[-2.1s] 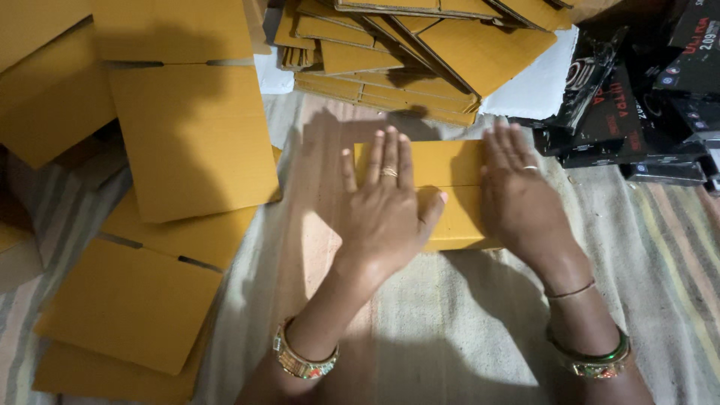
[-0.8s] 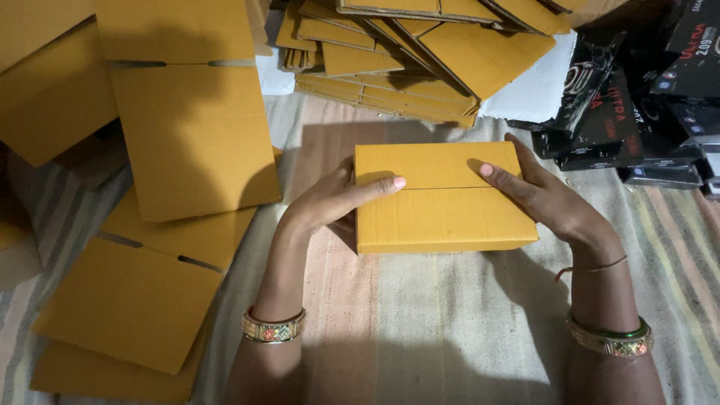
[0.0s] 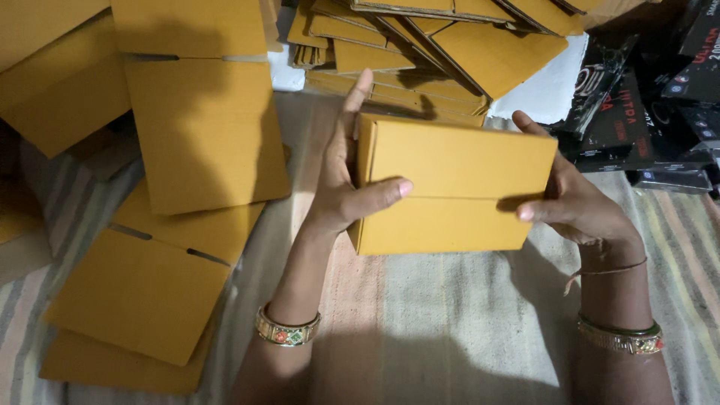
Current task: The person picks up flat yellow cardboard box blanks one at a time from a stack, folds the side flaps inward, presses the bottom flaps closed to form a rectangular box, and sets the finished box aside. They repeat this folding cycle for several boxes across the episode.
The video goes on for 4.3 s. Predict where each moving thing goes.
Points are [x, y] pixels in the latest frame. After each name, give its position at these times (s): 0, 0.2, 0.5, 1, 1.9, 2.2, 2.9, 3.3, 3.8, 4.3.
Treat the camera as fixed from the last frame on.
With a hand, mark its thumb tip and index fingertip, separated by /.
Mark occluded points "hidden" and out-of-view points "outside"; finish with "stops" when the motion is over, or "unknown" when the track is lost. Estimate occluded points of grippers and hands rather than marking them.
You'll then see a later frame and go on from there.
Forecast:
yellow cardboard box: [452, 187] [462, 190] [526, 166] [496, 175] [479, 196] [478, 197] [475, 199] stops
left hand: [402, 184]/[365, 73] [415, 202]/[375, 79] [470, 243]/[445, 131] [413, 199]/[440, 159] [429, 215]/[430, 197] [428, 247]/[413, 235] [415, 221]/[397, 223] [413, 220]/[400, 132] [416, 207]/[408, 190] [462, 217]/[437, 169]
right hand: [513, 210]/[520, 117] [521, 224]/[529, 115] [587, 212]/[594, 88] [597, 138]/[585, 128] [559, 174]/[518, 172] [561, 225]/[543, 207] [551, 201]/[557, 197] [537, 200]/[541, 135] [517, 179]/[523, 163] [464, 188]/[457, 146]

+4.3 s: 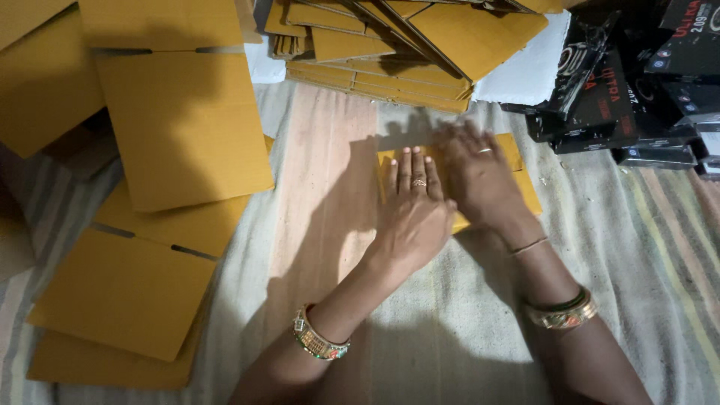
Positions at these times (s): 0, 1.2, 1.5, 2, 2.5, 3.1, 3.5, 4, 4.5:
left hand: [450, 203]/[424, 155] [481, 249]/[430, 155] [469, 229]/[405, 139] [489, 248]/[436, 152] [473, 244]/[417, 150] [475, 226]/[412, 138] [478, 234]/[419, 142] [480, 236]/[431, 148] [428, 174]/[379, 138]
right hand: [452, 174]/[443, 132] [440, 163]/[436, 138] [487, 145]/[479, 117] [450, 160]/[447, 129] [451, 163]/[444, 133] [462, 158]/[465, 120] [460, 149]/[463, 119] [442, 158]/[446, 127] [502, 138]/[522, 144]

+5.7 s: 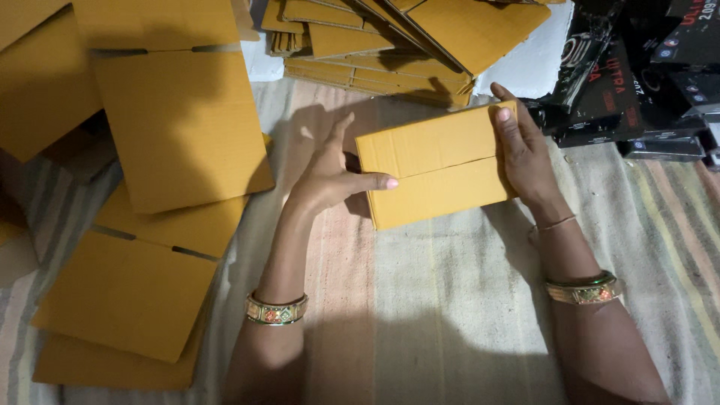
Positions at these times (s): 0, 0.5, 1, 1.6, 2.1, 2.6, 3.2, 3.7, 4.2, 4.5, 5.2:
yellow cardboard box: [439, 165] [431, 167] [398, 169] [397, 173] [407, 171] [437, 166] [440, 170] [457, 173] [452, 174] [493, 175] [504, 179]
left hand: [392, 191]/[347, 119] [436, 192]/[382, 97] [435, 227]/[420, 114] [457, 226]/[446, 125] [401, 167]/[340, 90] [396, 187]/[377, 127] [400, 196]/[383, 139] [409, 210]/[379, 136] [409, 209]/[393, 143] [430, 219]/[423, 145] [429, 215]/[434, 151]
right hand: [504, 111]/[492, 95] [498, 109]/[479, 100] [472, 118]/[455, 112] [472, 117]/[457, 112] [474, 118]/[459, 113] [501, 107]/[500, 92] [471, 125]/[462, 104] [416, 168]/[410, 145] [471, 132]/[462, 114] [445, 163]/[444, 151] [454, 160]/[461, 171]

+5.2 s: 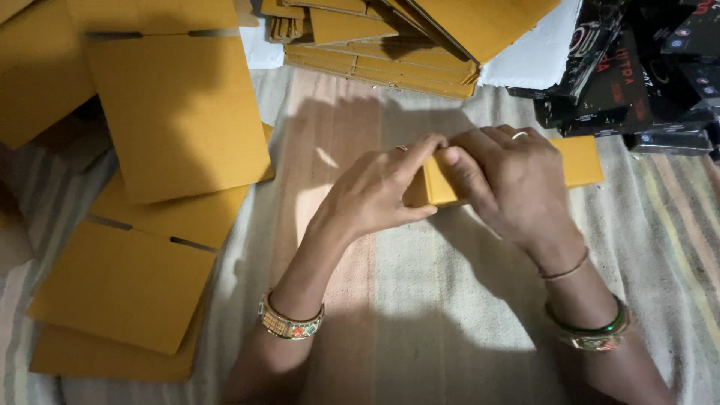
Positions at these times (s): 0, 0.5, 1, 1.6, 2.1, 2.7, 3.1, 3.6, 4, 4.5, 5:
yellow cardboard box: [509, 171] [513, 184] [502, 174] [434, 154] [439, 151] [419, 156] [420, 161] [413, 163] [426, 161] [440, 177] [444, 177]
left hand: [430, 207]/[437, 141] [429, 202]/[443, 150] [425, 203]/[435, 150] [383, 181]/[358, 90] [443, 193]/[426, 79] [465, 218]/[475, 100] [398, 218]/[391, 104] [485, 223]/[480, 108] [408, 166]/[372, 94] [393, 184]/[383, 156] [392, 193]/[379, 156]
right hand: [458, 150]/[465, 162] [481, 137]/[486, 156] [531, 111]/[527, 121] [520, 101]/[498, 84] [536, 91]/[505, 92] [505, 109]/[490, 103] [494, 115]/[485, 111] [499, 115]/[484, 113] [489, 116]/[483, 109] [501, 121]/[510, 96] [405, 181]/[398, 137]

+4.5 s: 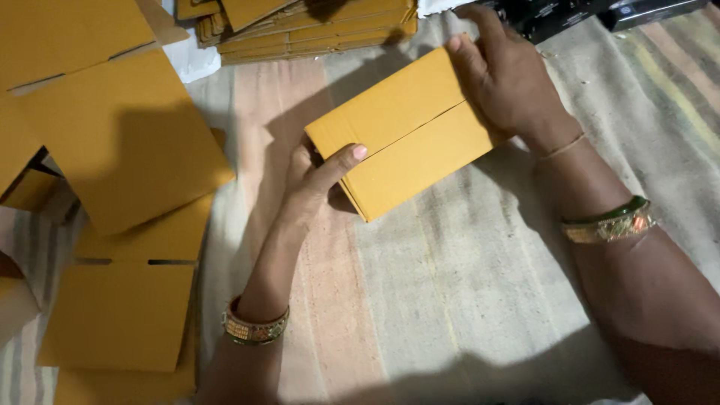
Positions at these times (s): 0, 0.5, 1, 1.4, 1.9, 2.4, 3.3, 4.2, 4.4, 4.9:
yellow cardboard box: [407, 129] [410, 128] [410, 127] [411, 127] [410, 126] [407, 128] [461, 144] [469, 143] [469, 146] [466, 141]
left hand: [357, 150]/[346, 128] [359, 160]/[346, 129] [359, 159]/[350, 131] [360, 159]/[350, 132] [359, 158]/[350, 133] [373, 163]/[360, 129] [389, 189]/[384, 147] [390, 193]/[381, 151] [394, 194]/[382, 156] [396, 193]/[381, 141]
right hand: [448, 46]/[454, 18] [365, 143]/[348, 101] [377, 140]/[357, 94] [405, 106]/[389, 66] [368, 154]/[344, 110] [438, 65]/[430, 34] [457, 75]/[467, 91] [394, 131]/[398, 119] [374, 164]/[380, 134] [502, 34]/[488, 50]

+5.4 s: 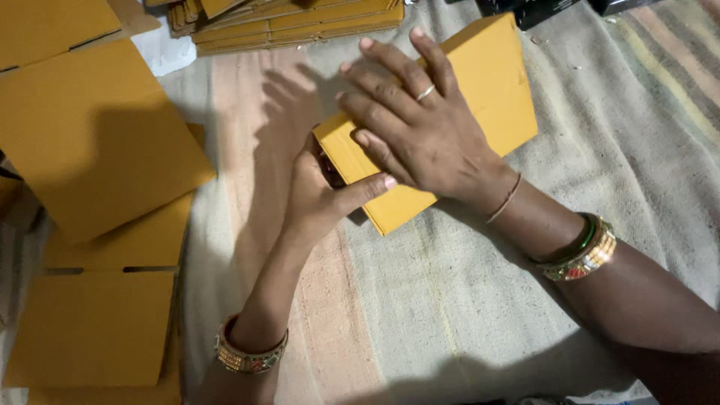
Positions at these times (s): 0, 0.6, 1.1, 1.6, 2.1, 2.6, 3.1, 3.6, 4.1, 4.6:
yellow cardboard box: [433, 124] [305, 116] hidden hidden hidden hidden hidden hidden hidden hidden
yellow cardboard box blank: [63, 83] [63, 83] [63, 83] [64, 60] [356, 59] [441, 31] [402, 71] [421, 89] [412, 86] [412, 86]
left hand: [387, 179]/[363, 133] [176, 194]/[189, 152] [149, 134]/[56, 121] [27, 158]/outside [228, 136]/[212, 129] [265, 71]/[249, 62] [323, 125]/[300, 97] [347, 162]/[272, 84] [336, 160]/[285, 83] [333, 163]/[303, 99]
right hand: [361, 126]/[354, 90] outside [458, 36]/[455, 23] [448, 51]/[450, 31] [573, 1]/outside outside [492, 42]/[491, 32] outside/[497, 5] outside outside

